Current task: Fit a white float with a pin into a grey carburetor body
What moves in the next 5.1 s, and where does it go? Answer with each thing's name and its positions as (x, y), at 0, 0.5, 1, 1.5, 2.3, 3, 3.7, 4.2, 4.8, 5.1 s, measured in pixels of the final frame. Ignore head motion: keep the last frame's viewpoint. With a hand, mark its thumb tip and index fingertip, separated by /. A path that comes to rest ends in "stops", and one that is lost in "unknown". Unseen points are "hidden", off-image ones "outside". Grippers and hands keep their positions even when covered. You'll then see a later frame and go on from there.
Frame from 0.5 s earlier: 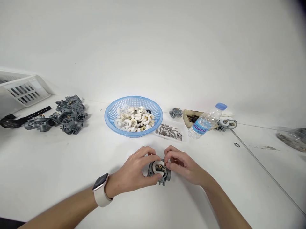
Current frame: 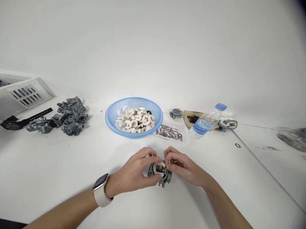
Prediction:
white plastic float: (159, 169) (159, 170) (159, 169) (159, 169) (158, 169) (159, 168) (159, 169) (155, 156) (158, 170) (158, 173)
thin metal pin: hidden (166, 166) (167, 165) (168, 163) (167, 165) (166, 164) (167, 160) (167, 160) (170, 163) (170, 169)
left hand: (160, 174)/(166, 164) (160, 176)/(163, 166) (161, 176)/(164, 165) (160, 177)/(164, 164) (160, 177)/(164, 164) (160, 175)/(165, 163) (159, 175)/(165, 162) (157, 159)/(160, 154) (159, 177)/(164, 162) (158, 180)/(164, 164)
right hand: (167, 164)/(167, 169) (166, 164)/(168, 170) (167, 163)/(170, 169) (167, 163)/(168, 167) (167, 163)/(168, 168) (167, 161)/(169, 166) (168, 158)/(170, 162) (169, 155)/(170, 158) (172, 157)/(172, 162) (171, 164)/(170, 169)

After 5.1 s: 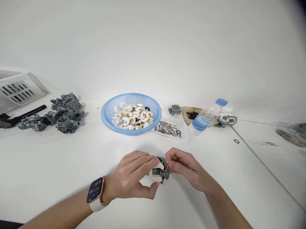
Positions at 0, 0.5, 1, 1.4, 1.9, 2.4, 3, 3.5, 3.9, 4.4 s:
white plastic float: (155, 172) (156, 174) (155, 173) (155, 172) (154, 166) (154, 166) (155, 168) (155, 168) (155, 170) (156, 171)
left hand: (155, 179)/(161, 162) (157, 181)/(161, 164) (158, 180)/(161, 163) (158, 179)/(161, 163) (160, 174)/(159, 159) (160, 173)/(158, 159) (160, 175)/(158, 161) (161, 176)/(158, 161) (161, 178)/(159, 162) (162, 179)/(159, 162)
right hand: (169, 162)/(168, 167) (169, 163)/(169, 169) (166, 164)/(165, 170) (165, 164)/(163, 168) (170, 170)/(165, 161) (166, 174)/(163, 161) (165, 174)/(162, 161) (166, 175)/(163, 164) (167, 172)/(163, 162) (167, 175)/(161, 165)

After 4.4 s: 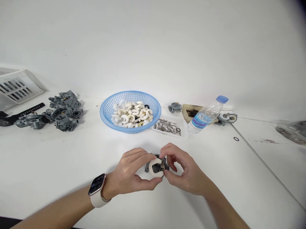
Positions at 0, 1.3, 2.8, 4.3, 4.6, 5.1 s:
white plastic float: (155, 168) (158, 174) (156, 164) stops
thin metal pin: (163, 165) (162, 161) (165, 157) stops
left hand: (162, 176)/(159, 160) (164, 182)/(162, 165) (157, 171)/(161, 158) stops
right hand: (167, 172)/(161, 163) (163, 160)/(161, 153) (166, 150)/(165, 151) (166, 152)/(164, 154) stops

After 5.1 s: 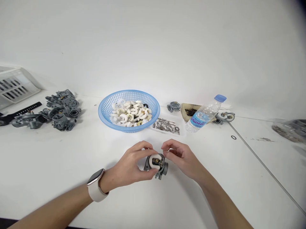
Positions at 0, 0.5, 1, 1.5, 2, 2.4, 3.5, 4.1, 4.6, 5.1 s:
left hand: (156, 169)/(160, 156) (156, 169)/(161, 156) (155, 168)/(161, 157) (156, 168)/(161, 156) (155, 168)/(161, 155) (155, 168)/(161, 155) (154, 171)/(160, 152) (156, 176)/(159, 156) (154, 171)/(157, 158) (154, 169)/(157, 157)
right hand: (164, 151)/(163, 152) (163, 152)/(163, 152) (163, 152)/(163, 153) (165, 150)/(164, 153) (166, 150)/(164, 151) (166, 150)/(164, 150) (165, 154)/(163, 155) (165, 159)/(163, 158) (167, 169)/(157, 159) (167, 170)/(156, 158)

